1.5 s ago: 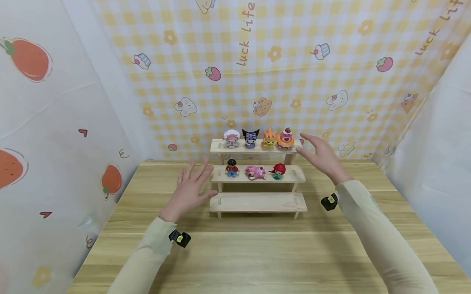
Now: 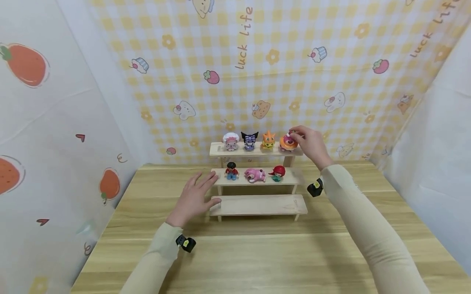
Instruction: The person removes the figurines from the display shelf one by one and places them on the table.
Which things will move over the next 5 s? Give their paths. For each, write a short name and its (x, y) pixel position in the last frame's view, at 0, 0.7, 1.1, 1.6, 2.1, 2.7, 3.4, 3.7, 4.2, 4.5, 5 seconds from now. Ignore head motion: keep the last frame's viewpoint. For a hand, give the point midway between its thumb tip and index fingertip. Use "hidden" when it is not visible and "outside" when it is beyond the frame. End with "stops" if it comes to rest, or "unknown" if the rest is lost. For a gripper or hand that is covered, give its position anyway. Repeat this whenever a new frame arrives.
pink bear figurine with orange hood: (288, 142) (311, 148) (318, 161) (317, 185) (316, 201) stops
right hand: (289, 132) (314, 138) (320, 151) (320, 176) (317, 193) (316, 196) (315, 187) (312, 174) (301, 153) (293, 145) (277, 132)

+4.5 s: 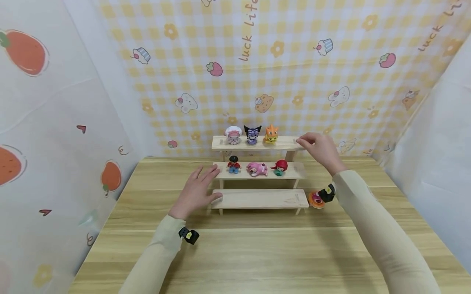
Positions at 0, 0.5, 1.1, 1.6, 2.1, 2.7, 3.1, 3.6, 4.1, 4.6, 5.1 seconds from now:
orange and yellow fox figurine: (271, 135) (271, 135) (270, 137) (274, 136) (290, 137) (316, 148) (328, 163) (334, 185) (336, 200) stops
right hand: (296, 140) (280, 127) (268, 128) (271, 127) (288, 128) (317, 139) (329, 155) (335, 178) (338, 193) (336, 195) (336, 189)

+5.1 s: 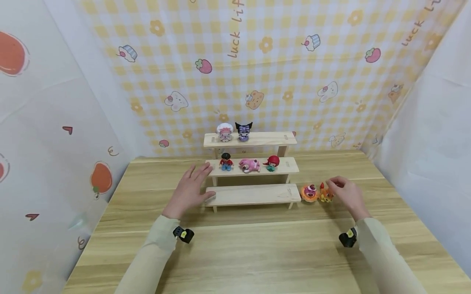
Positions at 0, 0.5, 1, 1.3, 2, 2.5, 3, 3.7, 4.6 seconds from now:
black and purple Kuromi figurine: (244, 131) (244, 131) (244, 131) (244, 131) (244, 131) (244, 131) (245, 132) (264, 131) (310, 139)
right hand: (327, 182) (314, 165) (293, 147) (282, 140) (258, 127) (250, 121) (248, 124) (270, 123) (318, 131)

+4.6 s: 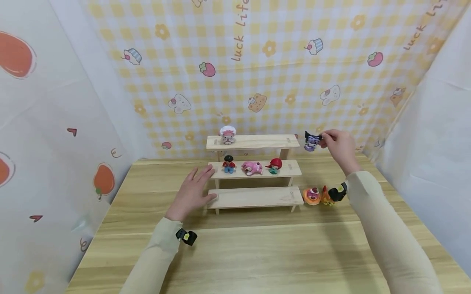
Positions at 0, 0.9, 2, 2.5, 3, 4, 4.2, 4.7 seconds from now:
black and purple Kuromi figurine: (312, 141) (343, 180) (347, 195) stops
right hand: (320, 133) (353, 176) (354, 191) (355, 184) (338, 167) (285, 135) (275, 131) (255, 126)

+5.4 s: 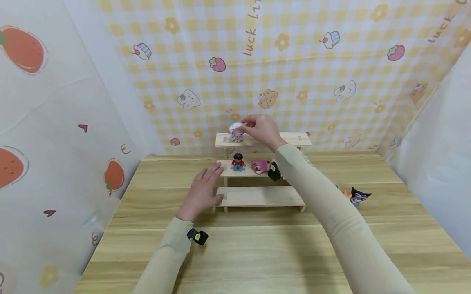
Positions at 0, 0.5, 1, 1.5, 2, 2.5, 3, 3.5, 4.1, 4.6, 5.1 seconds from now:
pink figurine with white hat: (237, 131) (241, 132) (264, 130) (293, 134) (323, 138) (348, 151) (366, 168) (374, 183) (375, 197) stops
right hand: (237, 125) (240, 126) (266, 125) (296, 128) (326, 134) (353, 146) (371, 166) (377, 182) (377, 195) (383, 188) (361, 170)

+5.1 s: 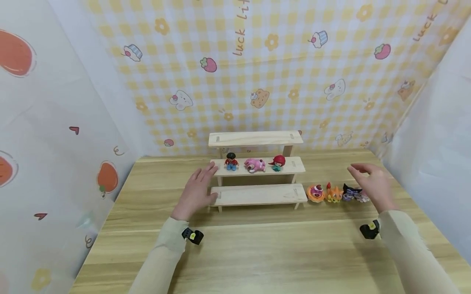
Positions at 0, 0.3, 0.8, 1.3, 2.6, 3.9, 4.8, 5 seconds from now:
red-haired mermaid figurine: (278, 163) (278, 163) (278, 163) (278, 163) (311, 163) (381, 182) (383, 196) (383, 197)
right hand: (351, 167) (335, 160) (304, 153) (280, 157) (310, 158) (382, 179) (385, 194) (386, 193)

